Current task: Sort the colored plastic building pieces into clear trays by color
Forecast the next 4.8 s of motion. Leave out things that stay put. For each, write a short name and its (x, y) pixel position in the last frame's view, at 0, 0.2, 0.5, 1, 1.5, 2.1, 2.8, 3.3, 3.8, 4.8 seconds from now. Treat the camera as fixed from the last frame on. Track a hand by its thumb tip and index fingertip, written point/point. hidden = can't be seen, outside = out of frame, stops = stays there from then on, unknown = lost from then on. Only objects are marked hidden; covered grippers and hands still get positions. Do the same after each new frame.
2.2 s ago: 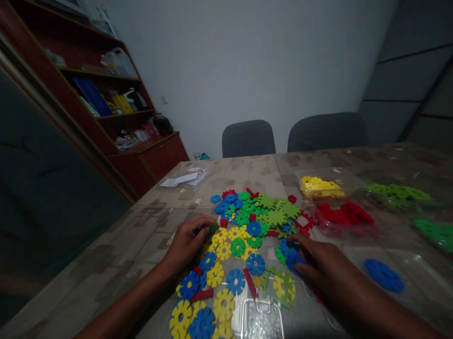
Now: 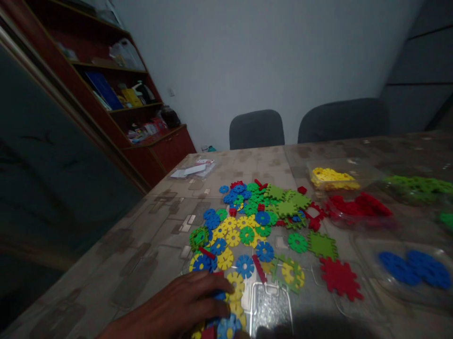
pile of mixed plastic pieces: (241, 245) (245, 237) (248, 237) (250, 231) (250, 238) (243, 243) (241, 256) (241, 256) (252, 249) (252, 249)
lime green square tile: hidden hidden hidden hidden hidden hidden (254, 246) (254, 246) (255, 244) (409, 198)
red square frame piece: hidden hidden hidden hidden hidden hidden (281, 311) (278, 291) (280, 290) (287, 290)
red square tile: (341, 278) (341, 278) (341, 278) hidden hidden (321, 281) (317, 253) (313, 230) stops
lime green square tile: (323, 246) (323, 246) (323, 246) (323, 246) (327, 246) (307, 243) (282, 241) (307, 211) stops
left hand: outside/(235, 317) (245, 304)/(254, 284) (215, 307)/(228, 246) (236, 329)/(241, 248) (232, 206)/(233, 192) (237, 184)/(240, 180) (206, 237)/(210, 220) (224, 244)/(230, 227) (225, 226)/(228, 213) (253, 236)/(269, 223)

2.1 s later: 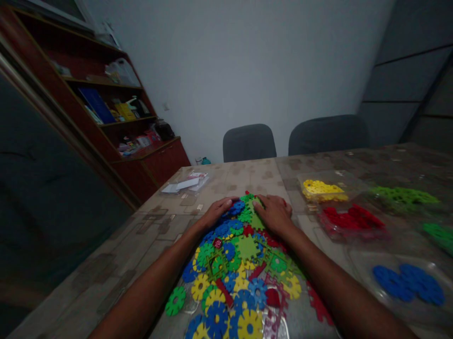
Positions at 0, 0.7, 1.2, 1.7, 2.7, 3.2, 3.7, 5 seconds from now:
pile of mixed plastic pieces: (237, 264) (235, 282) (234, 282) (246, 275) stops
lime green square tile: hidden (248, 271) (248, 271) (249, 266) (392, 210) outside hidden hidden
red square frame piece: hidden outside (275, 319) (278, 318) (284, 318) stops
red square tile: (320, 303) (313, 273) (307, 248) stops
lime green square tile: (303, 261) (277, 260) (299, 227) stops
left hand: (231, 199)/(233, 194) (198, 259)/(203, 239) (217, 267)/(223, 247) (218, 246)/(221, 231) (248, 256)/(263, 241) (231, 246)/(245, 241) (227, 239)/(237, 233) (234, 264)/(246, 248)
right hand: (254, 205)/(258, 198) (292, 278)/(287, 248) (275, 330)/(266, 291) (250, 284)/(241, 259) unknown

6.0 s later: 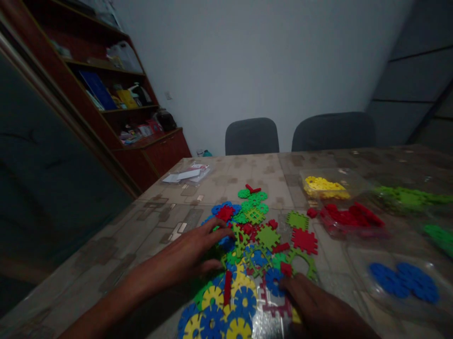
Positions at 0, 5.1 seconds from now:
blue snowflake disc: (275, 282) (385, 272)
left hand: (218, 264)/(236, 235) (279, 178)/(284, 182)
right hand: (308, 319)/(276, 287) (326, 333)/(300, 305)

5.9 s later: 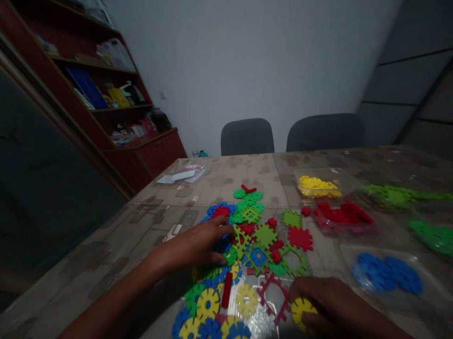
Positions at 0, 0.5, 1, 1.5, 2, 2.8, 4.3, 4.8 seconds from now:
yellow snowflake disc: (304, 314) (296, 317) (272, 326) (248, 336) (271, 315) (257, 274) (319, 184) (319, 184)
yellow snowflake disc: (247, 300) (247, 300) (247, 300) (247, 300) (260, 303) (256, 276) (316, 184) (316, 184)
left hand: (223, 264)/(238, 239) (219, 256)/(232, 241) (216, 265)/(232, 243) (218, 263)/(233, 245) outside/(258, 292) (250, 286)/(258, 290) (289, 181)/(298, 176) (231, 221)/(238, 218)
right hand: (310, 324)/(293, 313) (297, 321)/(283, 317) outside (254, 330)/(246, 323) (306, 291)/(299, 297) (318, 304)/(307, 311) unknown

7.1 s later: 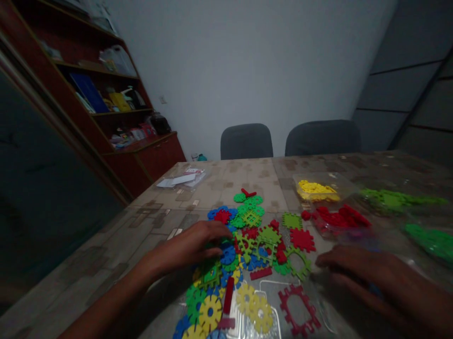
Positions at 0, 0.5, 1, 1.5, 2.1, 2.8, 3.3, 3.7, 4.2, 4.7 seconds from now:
lime green lattice pieces: (266, 243) (266, 243) (266, 243) (266, 246) (264, 248) (298, 231) (397, 190) (394, 189) (384, 186) (381, 194)
left hand: (223, 254)/(238, 243) (238, 262)/(252, 250) (247, 278)/(259, 251) (252, 258)/(252, 252) (246, 242)/(257, 229) (246, 244)/(257, 236) (245, 242)/(257, 236) (243, 241)/(255, 236) (242, 240)/(253, 235) (235, 234)/(248, 231)
right hand: (333, 272)/(319, 271) (293, 306)/(275, 302) (299, 311)/(289, 317) (295, 293)/(288, 307) (272, 264)/(269, 239) (303, 234)/(292, 220) (407, 167)/(411, 172) (414, 171)/(413, 181) (392, 187)/(393, 188) (386, 177)/(384, 181)

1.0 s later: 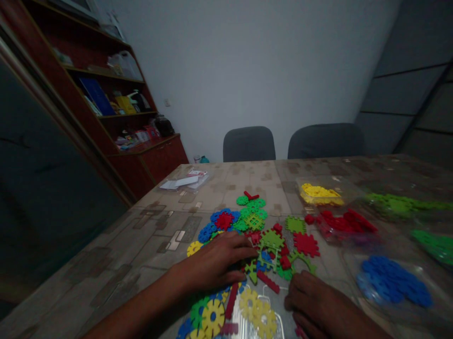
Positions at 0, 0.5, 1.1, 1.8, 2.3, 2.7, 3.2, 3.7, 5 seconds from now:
lime green lattice pieces: (269, 248) (269, 250) (268, 252) (302, 235) (403, 195) (400, 194) (390, 191) (387, 199) (393, 198)
left hand: (251, 282)/(262, 255) (255, 262)/(256, 256) (250, 245)/(260, 233) (249, 247)/(260, 239) (248, 246)/(260, 239) (246, 245)/(258, 239) (245, 243)/(257, 238) (238, 237)/(251, 234) (221, 231)/(230, 225)
right hand: (304, 317)/(292, 324) (299, 299)/(292, 313) (276, 269)/(273, 243) (307, 239)/(296, 223) (413, 172)/(418, 176) (421, 176)/(420, 186) (398, 192)/(399, 193) (392, 181)/(390, 185) unknown

